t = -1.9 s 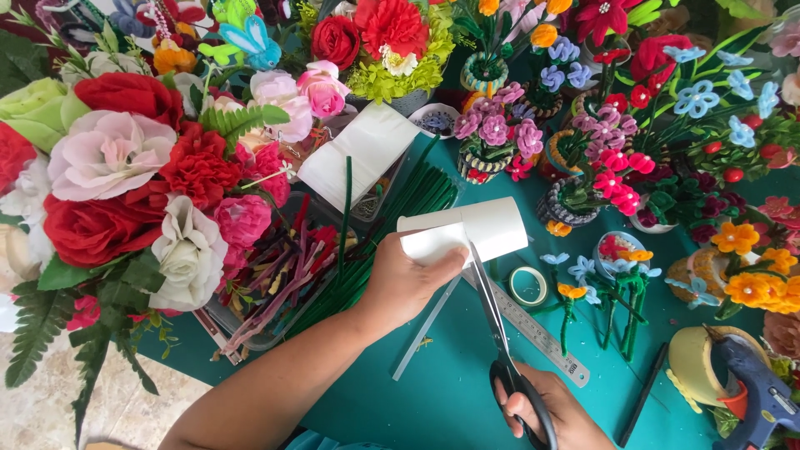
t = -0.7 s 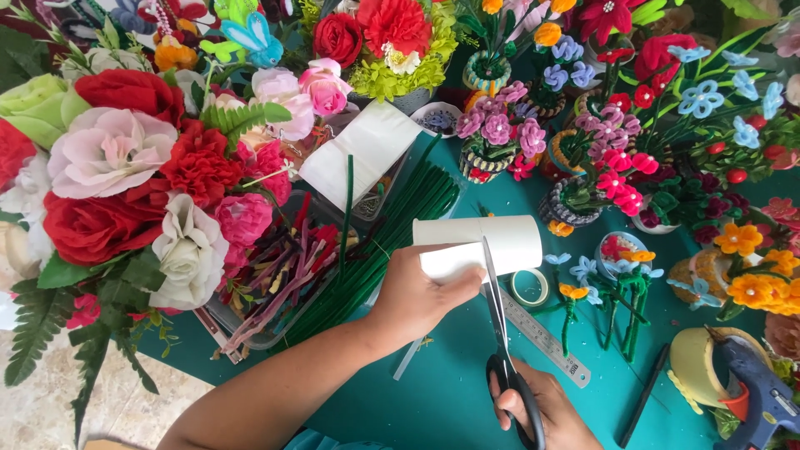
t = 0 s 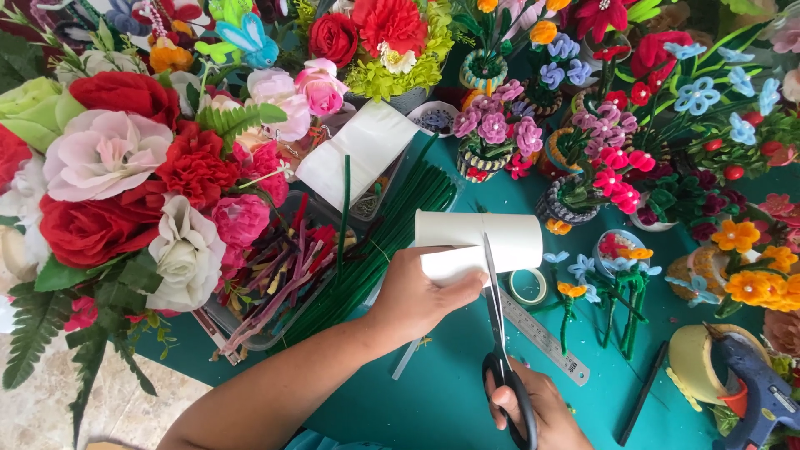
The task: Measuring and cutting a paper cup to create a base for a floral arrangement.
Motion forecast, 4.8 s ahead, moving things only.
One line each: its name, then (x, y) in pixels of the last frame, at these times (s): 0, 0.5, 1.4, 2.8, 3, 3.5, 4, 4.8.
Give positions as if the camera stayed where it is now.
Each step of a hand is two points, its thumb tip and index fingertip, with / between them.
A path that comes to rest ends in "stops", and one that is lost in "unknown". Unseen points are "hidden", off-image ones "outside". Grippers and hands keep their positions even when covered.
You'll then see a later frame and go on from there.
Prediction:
white paper cup (bottom part): (512, 243) (515, 240) (523, 230) (515, 238) (517, 239) (518, 232) (519, 239) (523, 239)
left hand: (484, 282)/(486, 264) (483, 279)/(488, 260) (487, 280)/(491, 252) (472, 260)/(475, 250) (476, 264)/(480, 253) (476, 265)/(481, 250) (468, 259)/(469, 227) (476, 268)/(476, 229)

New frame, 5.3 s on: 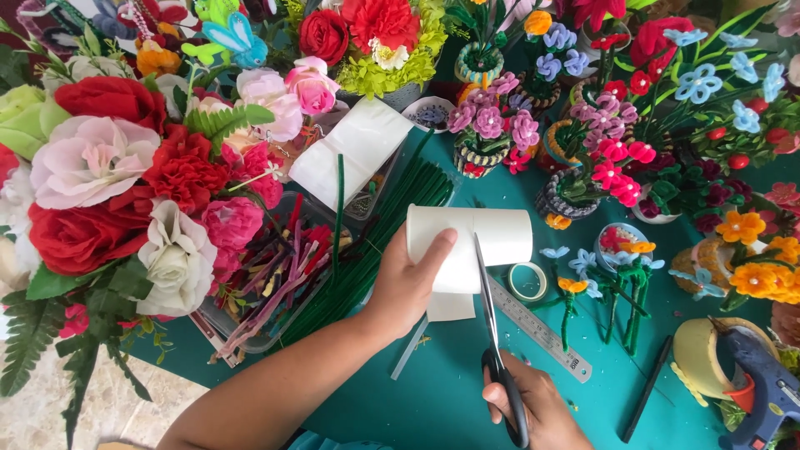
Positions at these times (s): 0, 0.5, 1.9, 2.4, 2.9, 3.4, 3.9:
wide curved white paper cup strip: (444, 249) (451, 256) (457, 267) (456, 268) (461, 270) (457, 274) (459, 277)
left hand: (446, 236)/(450, 219) (455, 248)/(457, 221) (461, 254)/(459, 225) (460, 254)/(456, 223) (468, 262)/(465, 222) (449, 239)/(451, 223) (453, 246)/(455, 222)

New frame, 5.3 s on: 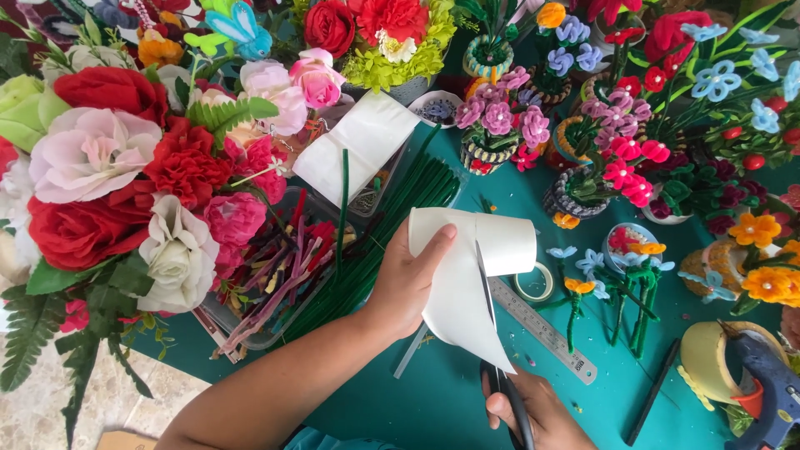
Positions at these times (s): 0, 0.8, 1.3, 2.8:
white paper cup (bottom part): (506, 244) (505, 238) (535, 226) (545, 239)
black-handled scissors: (496, 356) (497, 369) (519, 365) (520, 359)
wide curved white paper cup strip: (456, 285) (458, 291) (480, 287) (486, 298)
left hand: (445, 230)/(451, 219) (448, 233)/(450, 218) (492, 279)/(480, 217) (474, 275)/(479, 231)
right hand: (491, 392)/(483, 411) (487, 392)/(478, 417) (505, 383)/(495, 407) (501, 375)/(496, 398)

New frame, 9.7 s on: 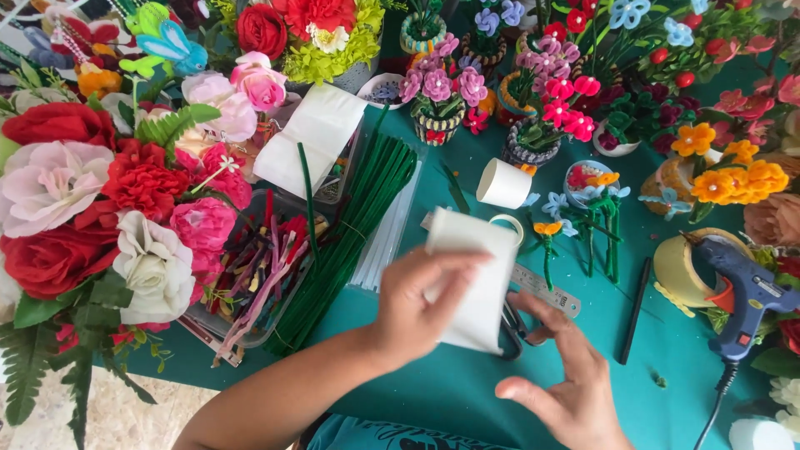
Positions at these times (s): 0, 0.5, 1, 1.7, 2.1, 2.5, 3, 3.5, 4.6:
white paper cup (bottom part): (504, 184) (504, 184) (504, 184) (504, 184) (504, 184) (504, 184) (490, 205) (471, 245) (464, 249)
wide curved white paper cup strip: (472, 281) (599, 302) (541, 349) outside hidden hidden hidden hidden hidden
small white paper scrap: hidden (448, 263) (486, 356) hidden hidden hidden hidden hidden hidden
left hand: (473, 276)/(488, 257) (451, 295)/(441, 259) (471, 341)/(505, 334) outside (161, 449)/(146, 448) (310, 430)/(345, 385) (466, 272)/(437, 170) (478, 265)/(480, 206) (486, 280)/(475, 211)
right hand: (503, 372)/(521, 306) (594, 347)/(606, 340) (559, 382)/(563, 363) (509, 365)/(496, 335) (502, 367)/(493, 349) (520, 221)/(490, 184) (519, 240)/(512, 225) (510, 251)/(498, 243) (521, 247)/(514, 242)

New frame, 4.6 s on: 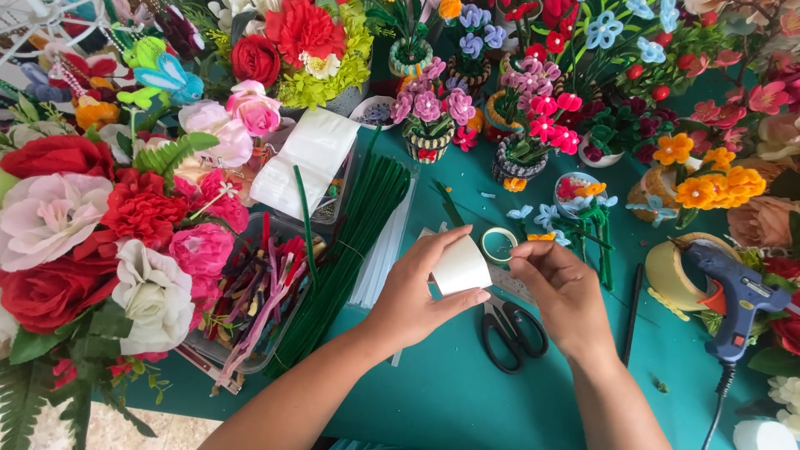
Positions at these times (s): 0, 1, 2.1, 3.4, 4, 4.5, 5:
white paper cup (bottom part): (460, 266) (446, 250) (457, 267) (456, 269) (458, 258) (461, 264) (466, 267)
black-handled scissors: (501, 316) (552, 360) (507, 310) (513, 319) (530, 316) (518, 307) (518, 305)
left hand: (484, 298)/(469, 229) (440, 247)/(450, 223) (454, 264)/(462, 242) (458, 266)/(462, 241) (469, 277)/(461, 222) (476, 288)/(471, 228) (479, 291)/(475, 234)
right hand: (516, 262)/(509, 258) (553, 390)/(546, 353) (493, 372)/(530, 330) (498, 366)/(539, 357) (511, 361)/(536, 346) (508, 359)/(539, 335) (508, 359)/(548, 327)

